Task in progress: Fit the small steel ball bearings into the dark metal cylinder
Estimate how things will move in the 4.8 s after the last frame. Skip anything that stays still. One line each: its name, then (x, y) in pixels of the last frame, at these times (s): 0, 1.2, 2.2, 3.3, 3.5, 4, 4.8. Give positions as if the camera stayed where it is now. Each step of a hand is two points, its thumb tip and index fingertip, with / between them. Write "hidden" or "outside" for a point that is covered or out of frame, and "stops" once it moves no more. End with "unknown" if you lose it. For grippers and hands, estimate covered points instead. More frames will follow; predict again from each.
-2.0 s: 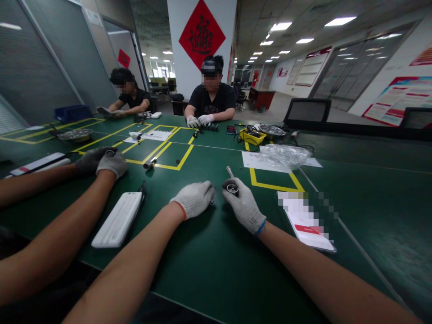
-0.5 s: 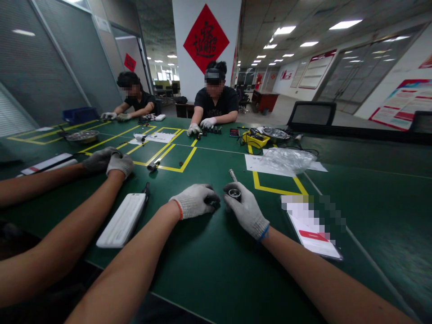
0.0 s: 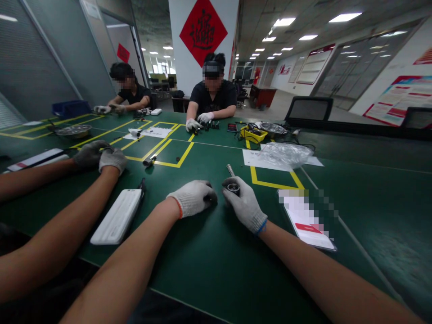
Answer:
left hand: (210, 202)/(214, 203) (210, 199)/(214, 198) (211, 199)/(213, 198) (208, 200)/(210, 195) (208, 200)/(210, 196) (210, 200)/(210, 200) (211, 199)/(209, 200)

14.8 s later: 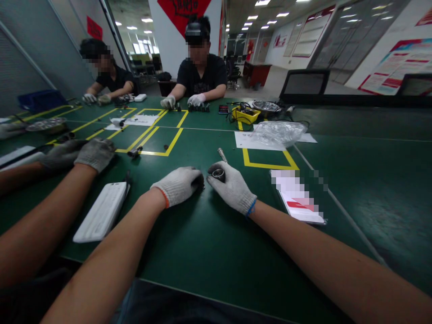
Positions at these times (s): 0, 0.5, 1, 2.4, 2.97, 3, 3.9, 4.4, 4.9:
left hand: (197, 183)/(197, 183) (191, 178)/(194, 173) (194, 181)/(198, 171) (201, 180)/(200, 171) (198, 192)/(201, 170) (198, 192)/(201, 170) (200, 192)/(202, 171) (197, 186)/(202, 171) (196, 186)/(201, 170)

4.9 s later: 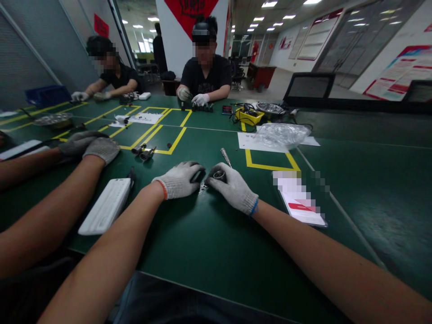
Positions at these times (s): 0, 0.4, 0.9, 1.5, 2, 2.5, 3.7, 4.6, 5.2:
dark metal cylinder: (219, 176) (218, 176) (218, 176) (220, 174) (218, 174) (219, 173) (233, 171) (226, 178) (223, 179)
left hand: (198, 185)/(204, 169) (200, 185)/(204, 170) (199, 185)/(204, 171) (199, 184)/(203, 167) (200, 177)/(206, 162) (201, 175)/(208, 164) (205, 176)/(208, 171) (216, 183)/(220, 182) (218, 188)/(215, 190)
right hand: (207, 180)/(209, 177) (207, 180)/(209, 177) (207, 181)/(209, 178) (211, 176)/(213, 174) (210, 177)/(212, 176) (209, 176)/(210, 174) (233, 163)/(227, 166) (233, 161)/(217, 176) (221, 171)/(208, 179)

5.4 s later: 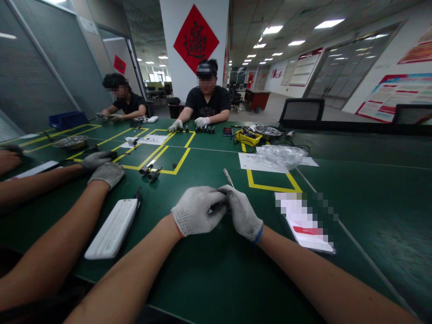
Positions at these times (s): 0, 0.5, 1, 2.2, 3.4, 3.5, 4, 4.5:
dark metal cylinder: (227, 201) (226, 201) (206, 178) (197, 182) (203, 161) (203, 160) (206, 157) (206, 145)
left hand: (225, 209)/(222, 209) (230, 212)/(230, 199) (213, 177)/(209, 175) (196, 185)/(199, 177) (203, 163)/(201, 159) (204, 161)/(201, 158) (207, 162)/(204, 160) (206, 164)/(203, 165)
right hand: (228, 192)/(213, 197) (234, 190)/(219, 180) (216, 192)/(212, 192) (218, 189)/(217, 191) (219, 191)/(217, 195) (219, 191)/(216, 195) (215, 195)/(214, 198) (215, 197)/(214, 199)

